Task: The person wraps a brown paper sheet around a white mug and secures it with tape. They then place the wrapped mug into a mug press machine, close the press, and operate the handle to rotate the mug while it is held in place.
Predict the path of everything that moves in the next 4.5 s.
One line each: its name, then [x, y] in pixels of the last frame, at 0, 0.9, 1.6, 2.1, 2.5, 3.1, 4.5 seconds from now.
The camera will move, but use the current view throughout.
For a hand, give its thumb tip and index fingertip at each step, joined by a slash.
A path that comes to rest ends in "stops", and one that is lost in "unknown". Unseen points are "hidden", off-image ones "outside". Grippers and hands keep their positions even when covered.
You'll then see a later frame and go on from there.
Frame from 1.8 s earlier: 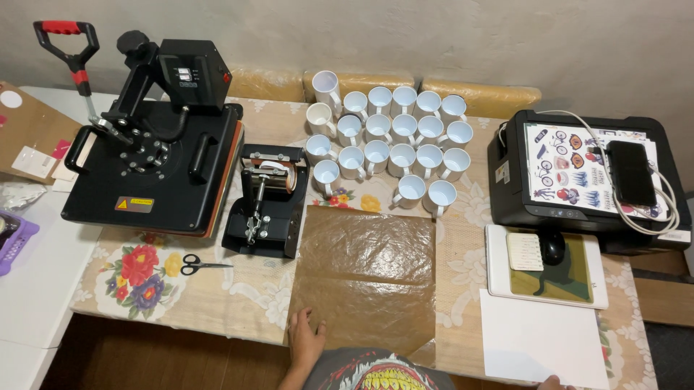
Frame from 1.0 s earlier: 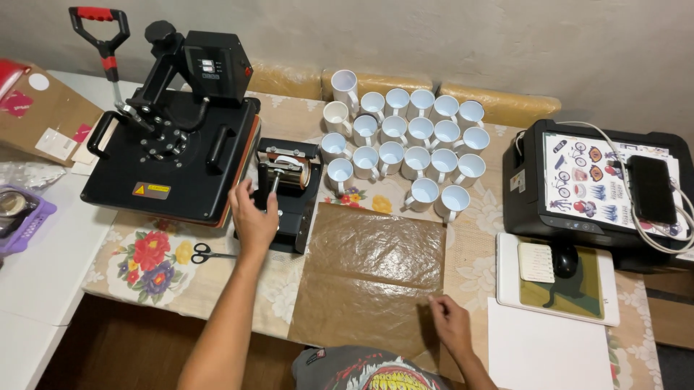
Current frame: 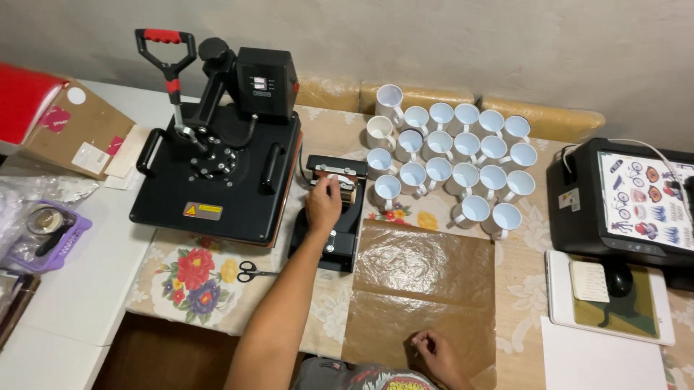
left hand: [335, 177]/[333, 188] [342, 185]/[330, 194] [339, 189]/[329, 196] [329, 188]/[324, 194] [330, 192]/[329, 191] [331, 194]/[328, 192] [329, 183]/[325, 192]
right hand: [414, 338]/[414, 343] [366, 326]/[366, 330] [363, 334]/[376, 344] [384, 344]/[399, 353] [378, 335]/[393, 338] [375, 327]/[392, 329] [395, 348]/[401, 338]

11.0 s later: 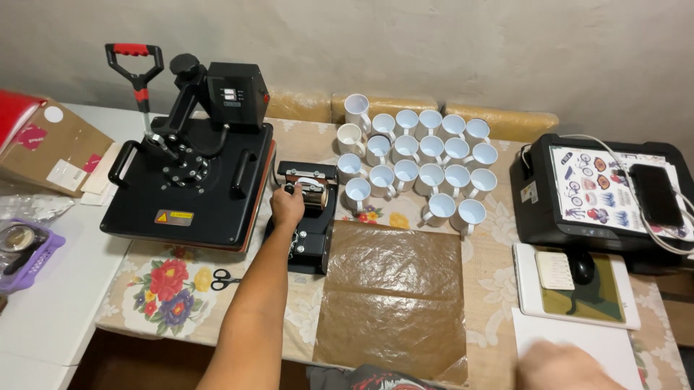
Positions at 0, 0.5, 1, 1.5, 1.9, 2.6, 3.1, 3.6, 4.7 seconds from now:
left hand: [298, 182]/[294, 194] [300, 179]/[294, 193] [299, 179]/[292, 193] [297, 179]/[284, 187] [297, 179]/[282, 185] [298, 179]/[285, 186] [299, 178]/[292, 191] [299, 178]/[295, 192] [300, 180]/[298, 196]
right hand: [504, 374]/[489, 371] [471, 334]/[482, 345] [472, 342]/[479, 346] stops

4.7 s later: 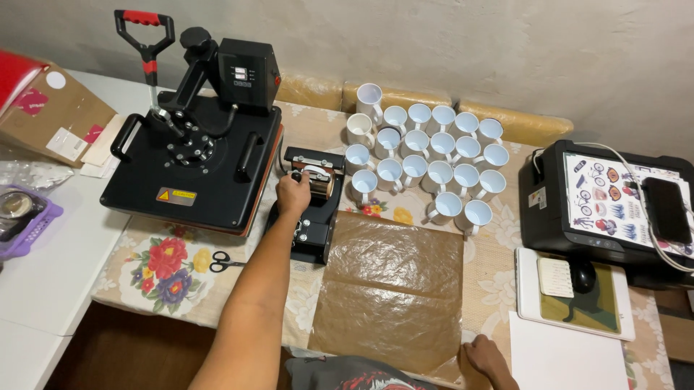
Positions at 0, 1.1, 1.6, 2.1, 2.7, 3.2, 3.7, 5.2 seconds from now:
left hand: [306, 170]/[302, 185] [316, 170]/[318, 182] [314, 168]/[314, 182] [311, 173]/[311, 185] [304, 170]/[296, 188] [305, 170]/[299, 183] [308, 172]/[305, 177] [310, 172]/[309, 181]

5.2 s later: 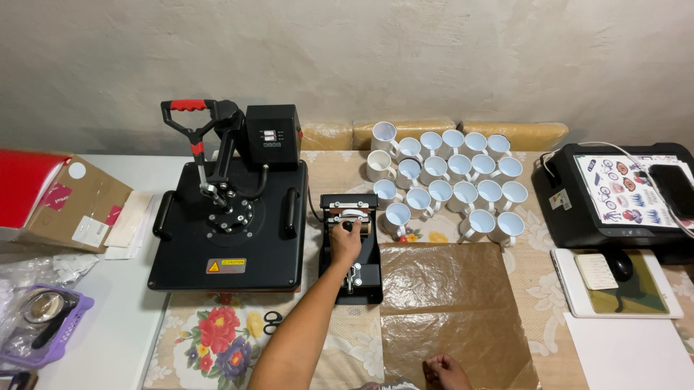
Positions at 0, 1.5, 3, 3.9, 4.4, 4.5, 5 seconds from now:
orange heat-resistant cloth: hidden [476, 268] [374, 275] [360, 275] stops
right hand: [428, 358]/[429, 362] [486, 276]/[482, 280] [383, 283]/[386, 270] [367, 284]/[362, 263] stops

